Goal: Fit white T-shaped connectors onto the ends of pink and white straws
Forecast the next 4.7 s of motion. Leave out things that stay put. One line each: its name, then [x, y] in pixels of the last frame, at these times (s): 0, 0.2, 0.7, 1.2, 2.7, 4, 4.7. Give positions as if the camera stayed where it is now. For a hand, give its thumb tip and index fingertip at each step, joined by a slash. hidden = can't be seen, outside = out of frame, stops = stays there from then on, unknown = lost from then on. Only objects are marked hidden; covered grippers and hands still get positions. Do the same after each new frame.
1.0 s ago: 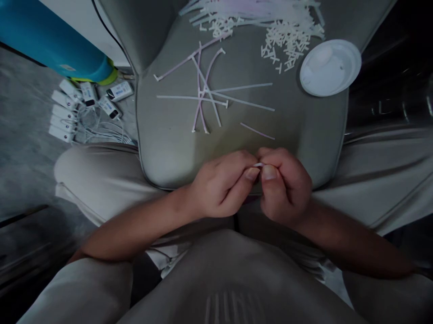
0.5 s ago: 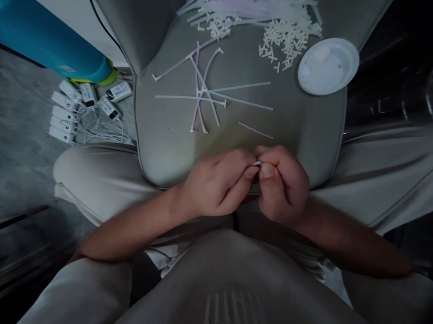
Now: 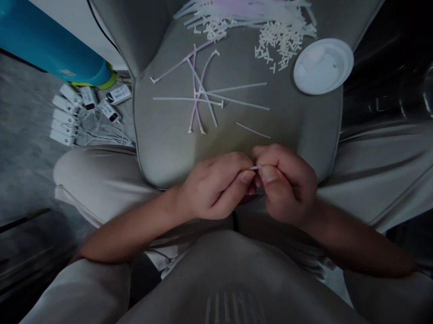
pink straw: [259, 167] [260, 170] [258, 169] [257, 168] hidden [276, 142] [290, 132]
white T-shaped connector: [254, 168] [254, 170] [253, 170] [253, 169] hidden [249, 148] [257, 143]
left hand: [252, 174]/[253, 190] [253, 175]/[256, 191] [254, 175]/[255, 190] [253, 174]/[254, 188] [251, 158]/[237, 183] [252, 156]/[254, 167] [254, 134]/[248, 168]
right hand: [259, 167]/[264, 189] [255, 172]/[265, 193] [258, 169]/[264, 191] [255, 169]/[263, 192] [252, 163]/[269, 185] [245, 149]/[260, 154] [251, 137]/[270, 142]

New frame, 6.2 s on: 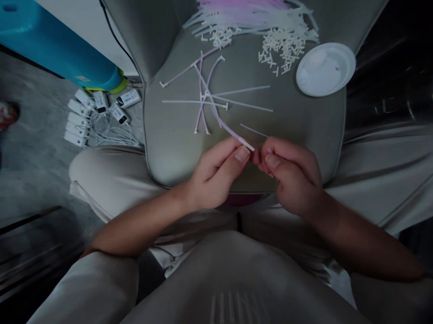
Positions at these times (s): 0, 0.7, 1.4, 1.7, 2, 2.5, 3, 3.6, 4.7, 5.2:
pink straw: [234, 135] [225, 137] [222, 140] [223, 135] [225, 138] [221, 137] [222, 137] [229, 132] [227, 137] [225, 137]
pink straw: [269, 152] [258, 161] [258, 160] [258, 160] hidden hidden hidden hidden hidden hidden
white T-shaped connector: [250, 147] [251, 153] [251, 155] [251, 156] [253, 160] [251, 159] [252, 159] [253, 156] stops
left hand: [247, 152]/[259, 169] [252, 154]/[244, 175] [253, 160]/[251, 176] [252, 161]/[249, 178] [251, 165]/[250, 180] [251, 162]/[252, 176] [252, 161]/[249, 178] [254, 160]/[242, 177] stops
right hand: [258, 150]/[268, 176] [252, 163]/[276, 183] [252, 163]/[272, 185] [251, 162]/[271, 184] [253, 163]/[273, 186] [251, 166]/[272, 188] [252, 166]/[274, 187] [255, 165]/[276, 182] [252, 164]/[278, 185] [252, 162]/[277, 184]

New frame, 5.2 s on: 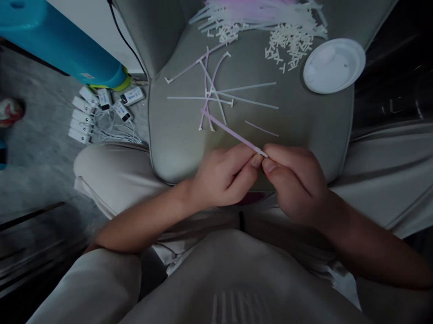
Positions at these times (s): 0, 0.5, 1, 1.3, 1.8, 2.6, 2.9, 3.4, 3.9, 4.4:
pink straw: [232, 132] [233, 136] [234, 136] [238, 131] [226, 160] [213, 157] [218, 145] [214, 137] [206, 132] [214, 141]
white T-shaped connector: [263, 154] [262, 156] [263, 155] [264, 155] [264, 156] [259, 165] [255, 164] [251, 156] [246, 150] [253, 161]
left hand: [262, 159]/[248, 177] [262, 160]/[250, 178] [261, 160]/[249, 178] [264, 158]/[249, 175] [269, 162]/[243, 180] [259, 160]/[237, 184] [256, 156]/[241, 179] [246, 149]/[240, 173] [235, 140]/[237, 168] [249, 150]/[243, 177]
right hand: [259, 159]/[284, 181] [262, 160]/[289, 183] [262, 160]/[289, 181] [260, 159]/[288, 181] [263, 160]/[292, 178] [261, 164]/[285, 183] [259, 168]/[280, 186] [252, 165]/[271, 181] [257, 156]/[257, 175] [257, 168]/[273, 190]

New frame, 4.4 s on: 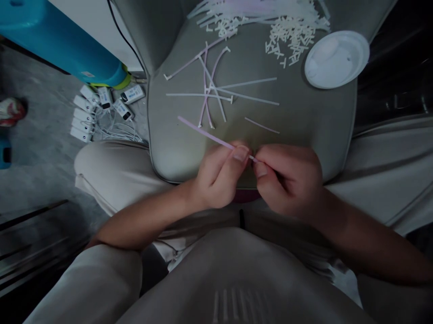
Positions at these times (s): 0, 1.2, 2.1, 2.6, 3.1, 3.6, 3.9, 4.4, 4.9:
pink straw: [212, 137] [208, 132] [214, 125] [217, 122] [213, 133] [214, 138] [212, 137] [221, 133] [210, 136]
pink straw: [256, 161] hidden hidden hidden [248, 152] [250, 158] [251, 158] [253, 157] [249, 159]
white T-shaped connector: [252, 157] [249, 154] [246, 149] [245, 147] [239, 148] [244, 154] [245, 155] [240, 155] [242, 154]
left hand: [247, 146]/[242, 174] [248, 140]/[238, 169] [253, 140]/[233, 168] [247, 127]/[228, 161] [241, 122]/[226, 163] [251, 131]/[234, 173] [252, 130]/[237, 171] [237, 130]/[232, 168] [240, 139]/[232, 168]
right hand: [257, 165]/[272, 187] [250, 162]/[263, 184] [249, 157]/[265, 180] [246, 158]/[251, 175] [249, 156]/[254, 175] [251, 163]/[255, 182] [250, 163]/[257, 183] [254, 162]/[258, 180] [248, 165]/[251, 181]

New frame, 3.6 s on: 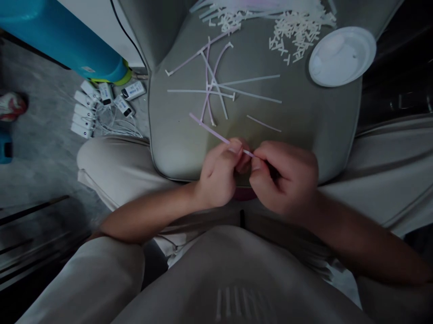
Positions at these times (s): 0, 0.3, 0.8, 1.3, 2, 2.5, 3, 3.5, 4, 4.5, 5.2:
pink straw: [216, 134] [215, 133] [223, 130] [212, 132] [211, 128] [210, 130] [205, 132] [206, 145] [204, 140] [210, 140] [210, 141]
white T-shaped connector: [246, 151] [247, 152] [242, 152] [243, 151] [245, 152] [245, 152] [245, 153] [250, 164] [245, 160] stops
left hand: [254, 128]/[236, 170] [255, 126]/[238, 168] [240, 126]/[234, 165] [243, 136]/[233, 165] [254, 127]/[237, 165] [260, 130]/[240, 166] [248, 140]/[241, 167] [246, 156]/[243, 178] [251, 147]/[241, 176] [242, 148]/[245, 174] [242, 147]/[245, 178]
right hand: [252, 160]/[257, 179] [252, 160]/[258, 181] [256, 160]/[260, 178] [250, 163]/[252, 178] [252, 162]/[256, 179] [253, 160]/[255, 178] [251, 162]/[256, 180] [254, 158]/[260, 179] [255, 167]/[261, 187] stops

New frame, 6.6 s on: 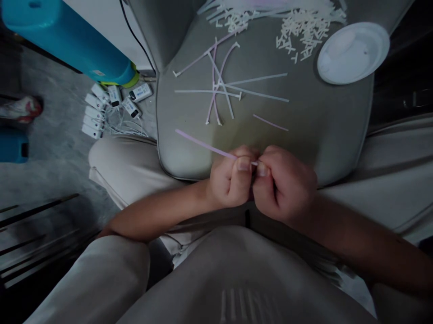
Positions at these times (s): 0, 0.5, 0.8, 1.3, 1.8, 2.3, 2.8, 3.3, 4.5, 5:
pink straw: [212, 148] [217, 144] [215, 143] [219, 147] [217, 148] [217, 148] [216, 151] [215, 154] [216, 160] [213, 157]
pink straw: [258, 164] [260, 167] [260, 168] [259, 170] [261, 170] [261, 170] [259, 169] [260, 174] [260, 180] [259, 179]
white T-shaped connector: [254, 164] [253, 164] [253, 165] [254, 165] [255, 168] [254, 167] [254, 169] [254, 172] [256, 178] [254, 176]
left hand: [252, 160]/[257, 175] [248, 154]/[244, 181] [249, 156]/[245, 184] [246, 153]/[250, 182] [251, 158]/[253, 184] [246, 158]/[248, 185] [252, 158]/[255, 184] [252, 165]/[249, 188] [256, 171]/[258, 190] [250, 168]/[254, 189]
right hand: [259, 169]/[259, 184] [260, 172]/[262, 190] [259, 172]/[262, 190] [262, 173]/[265, 190] [264, 169]/[268, 189] [261, 173]/[267, 192] [263, 173]/[268, 193] [263, 178]/[267, 197] [261, 183]/[266, 202] [262, 183]/[264, 203]

